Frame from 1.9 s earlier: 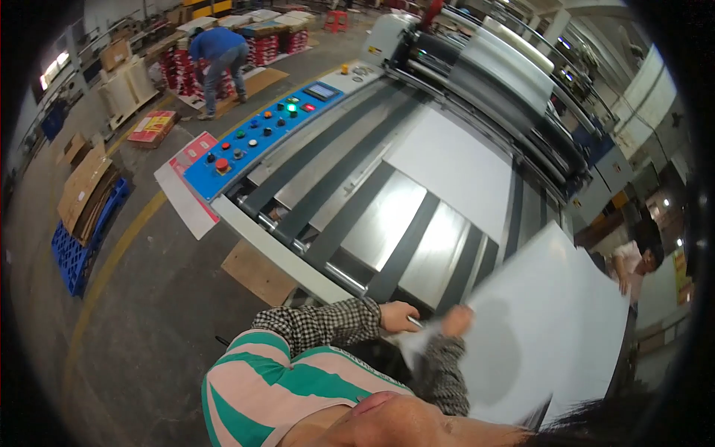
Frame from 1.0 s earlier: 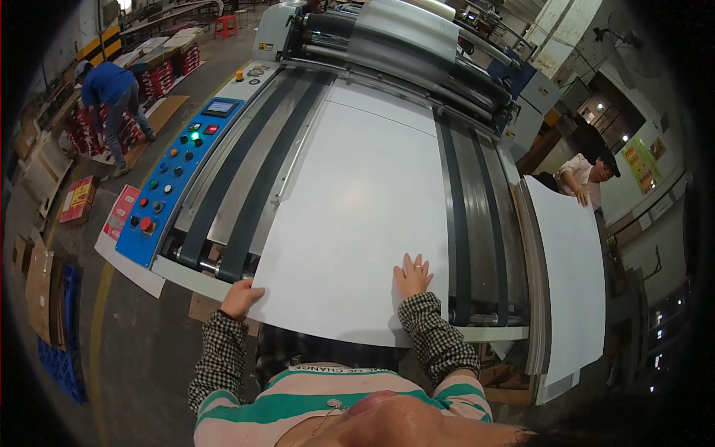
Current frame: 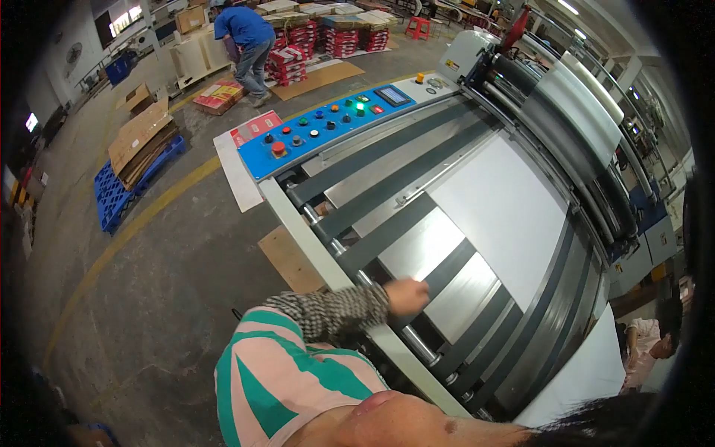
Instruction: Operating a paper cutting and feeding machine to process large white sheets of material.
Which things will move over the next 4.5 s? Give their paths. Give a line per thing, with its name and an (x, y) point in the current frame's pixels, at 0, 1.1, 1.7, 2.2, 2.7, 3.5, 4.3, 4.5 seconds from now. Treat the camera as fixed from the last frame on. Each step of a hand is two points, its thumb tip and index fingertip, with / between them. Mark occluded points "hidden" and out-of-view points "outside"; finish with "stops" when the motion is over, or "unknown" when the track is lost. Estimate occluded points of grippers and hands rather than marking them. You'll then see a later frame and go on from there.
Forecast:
large white sheet: (583, 374) (466, 254) (516, 218) (516, 218) (516, 218) hidden hidden hidden
large white sheet: hidden (573, 431) (573, 431) (536, 396) (454, 294) (499, 229) (530, 211) (530, 211)
large white sheet: hidden hidden hidden hidden (576, 428) (576, 428) (528, 403) (497, 354)
left hand: (425, 297)/(424, 290) (337, 270)/(342, 268) (353, 223)/(351, 222) (429, 366)/(437, 353) (334, 284)/(341, 280) (380, 214)/(380, 211) (427, 362)/(431, 352) (384, 312)/(390, 312)
right hand: (503, 425)/(515, 423) (459, 332)/(475, 327) (541, 396)/(544, 400) (472, 352)/(476, 351) (452, 357)/(468, 356) (494, 302)/(500, 298) (476, 354)/(476, 350) (441, 322)/(440, 320)

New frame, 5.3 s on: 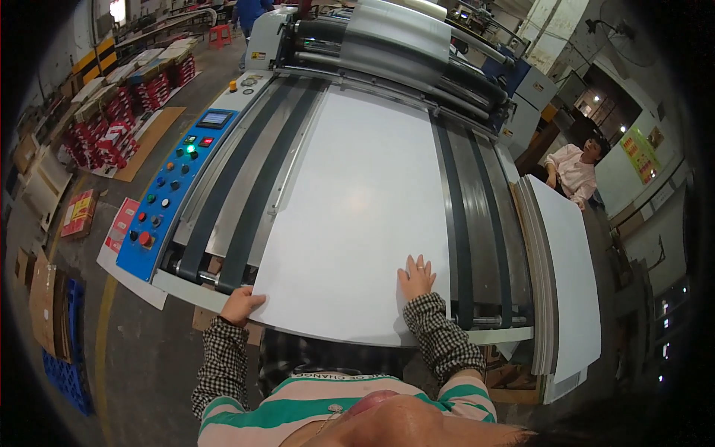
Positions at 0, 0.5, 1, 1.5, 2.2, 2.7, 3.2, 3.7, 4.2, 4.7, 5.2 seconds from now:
large white sheet: (360, 218) (442, 174) (442, 174) (442, 174) hidden hidden hidden hidden hidden hidden hidden
large white sheet: (570, 268) (570, 268) (540, 286) (383, 267) (368, 199) (415, 161) (415, 161) (415, 161) hidden hidden hidden
large white sheet: hidden hidden hidden (572, 271) (572, 271) (572, 271) (498, 283) (381, 269) (362, 207) (411, 163) (411, 163)
large white sheet: hidden hidden hidden hidden hidden hidden (577, 275) (577, 275) (577, 275) (577, 275) (517, 289)
left hand: (264, 298)/(268, 294) (227, 253)/(227, 255) (378, 301)/(375, 292) (278, 315)/(282, 307) (267, 272)/(268, 268) (250, 248)/(243, 246) (389, 318)/(387, 308) (273, 323)/(278, 315) (265, 283)/(268, 280) (241, 256)/(239, 255) (392, 316)/(389, 308)
right hand: (401, 271)/(412, 257) (531, 293)/(539, 289) (457, 300)/(459, 297) (411, 296)/(421, 288) (395, 254)/(405, 240) (547, 306)/(560, 301) (425, 281)/(424, 278) (404, 305)/(416, 292) (390, 266)/(399, 250) (536, 291)/(541, 287) (435, 287)/(431, 288)

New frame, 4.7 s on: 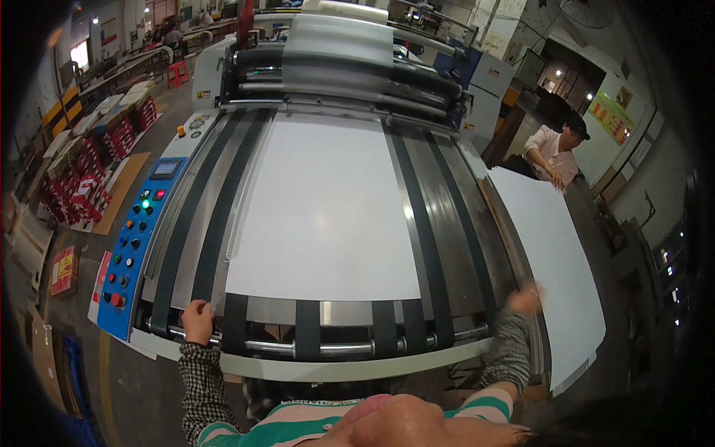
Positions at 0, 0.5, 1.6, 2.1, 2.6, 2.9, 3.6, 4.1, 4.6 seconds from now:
large white sheet: (555, 263) (489, 309) (295, 265) (294, 226) (294, 226) (294, 226) hidden hidden hidden
large white sheet: hidden (560, 270) (560, 270) (560, 270) (477, 311) (358, 334) (281, 288) (311, 227) (311, 227)
large white sheet: hidden hidden hidden hidden (561, 290) (561, 290) (561, 290) (561, 290) (523, 314)
left hand: (208, 305)/(207, 304) (367, 347)/(364, 338) (236, 328)/(238, 323) (215, 310)/(214, 311) (363, 344)/(359, 334) (279, 345)/(284, 338) (233, 343)/(237, 339) (210, 312)/(211, 312) (358, 333)/(352, 324)
right hand: (523, 290)/(528, 285) (412, 306)/(408, 308) unknown

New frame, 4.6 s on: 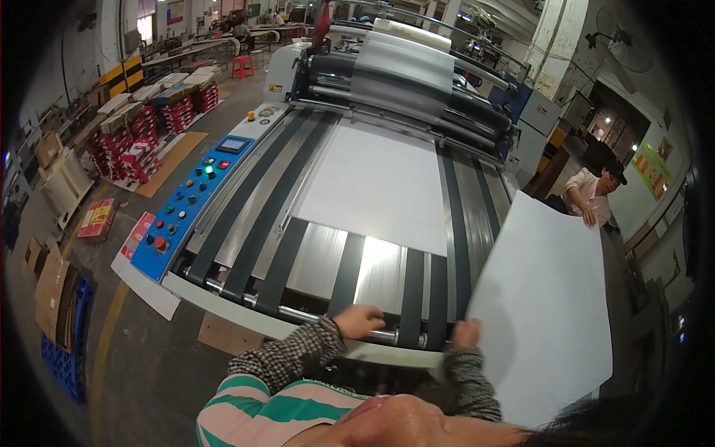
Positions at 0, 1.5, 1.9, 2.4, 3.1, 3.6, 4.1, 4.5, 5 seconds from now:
large white sheet: (536, 307) (368, 206) (380, 179) (380, 179) hidden hidden hidden hidden hidden
large white sheet: hidden (571, 291) (571, 291) (467, 306) (360, 260) (365, 226) stops
large white sheet: hidden hidden hidden (577, 294) (577, 294) (577, 294) (569, 292) (486, 299) (356, 271)
left hand: (382, 322)/(378, 314) (305, 274)/(301, 265) (290, 277)/(286, 273) (362, 339)/(362, 328) (258, 331)/(262, 326) (255, 265)/(250, 260) (343, 267)/(341, 244) (363, 299)/(358, 287) (263, 340)/(269, 332)
right hand: (463, 322)/(465, 324) (407, 260)/(415, 249) (559, 360)/(571, 357) (387, 305)/(385, 306) (403, 323)/(416, 309) (429, 276)/(432, 269) (537, 356)/(545, 348) (416, 309)/(425, 300) (406, 317)/(420, 303)

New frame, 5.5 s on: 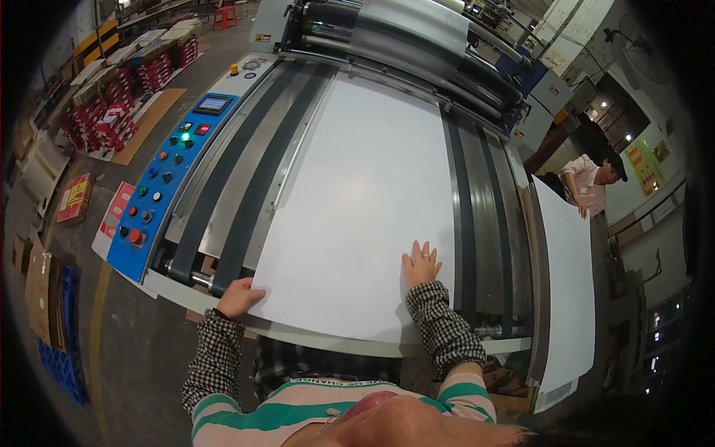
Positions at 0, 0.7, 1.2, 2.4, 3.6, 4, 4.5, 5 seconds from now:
large white sheet: (360, 207) (374, 171) (374, 171) hidden hidden hidden hidden hidden
large white sheet: (566, 285) (566, 272) (439, 271) (377, 181) (387, 108) hidden hidden hidden
large white sheet: hidden hidden (565, 277) (565, 277) (374, 281) (359, 233) (417, 179) (417, 179)
large white sheet: hidden hidden hidden hidden (568, 286) (568, 286) (568, 286) (509, 302)
left hand: (265, 292)/(268, 286) (246, 279)/(251, 253) (347, 313)/(343, 301) (342, 269)/(338, 241) (260, 332)/(265, 325) (253, 308)/(257, 306) (250, 256)/(245, 252) (388, 323)/(384, 316)
right hand: (404, 257)/(418, 243) (545, 342)/(559, 334) (380, 275)/(378, 274) (414, 207)/(422, 198) (406, 303)/(419, 291) (397, 281)/(410, 266) (494, 270)/(503, 262) (437, 293)/(438, 295)

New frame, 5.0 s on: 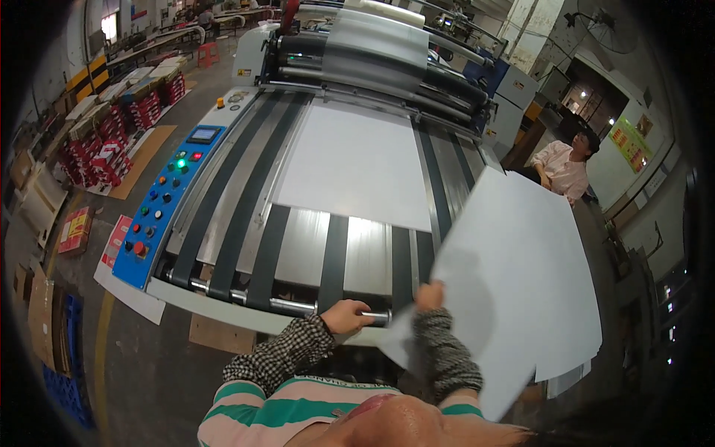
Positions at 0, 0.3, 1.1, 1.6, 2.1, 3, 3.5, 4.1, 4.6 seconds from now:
large white sheet: (492, 285) (391, 277) (332, 244) (342, 192) (342, 192) (342, 192) hidden hidden hidden
large white sheet: hidden (553, 261) (553, 261) (553, 261) (536, 281) (327, 270) (344, 200) (371, 161) (371, 161)
large white sheet: hidden hidden hidden hidden hidden (556, 266) (556, 266) (553, 264) (415, 277)
left hand: (372, 320)/(368, 315) (299, 319)/(306, 311) (246, 319)/(249, 314) (260, 267)/(259, 267) (342, 296)/(339, 292) (246, 340)/(251, 335) (236, 272)/(234, 269) (272, 269)/(272, 270) (301, 316)/(306, 311)
right hand: (421, 290)/(422, 292) (370, 282)/(369, 282) (370, 281)/(381, 265) (427, 239)/(431, 233) (459, 304)/(464, 305) (383, 303)/(394, 287) (383, 248)/(388, 239) (510, 312)/(514, 312) (379, 287)/(378, 290)

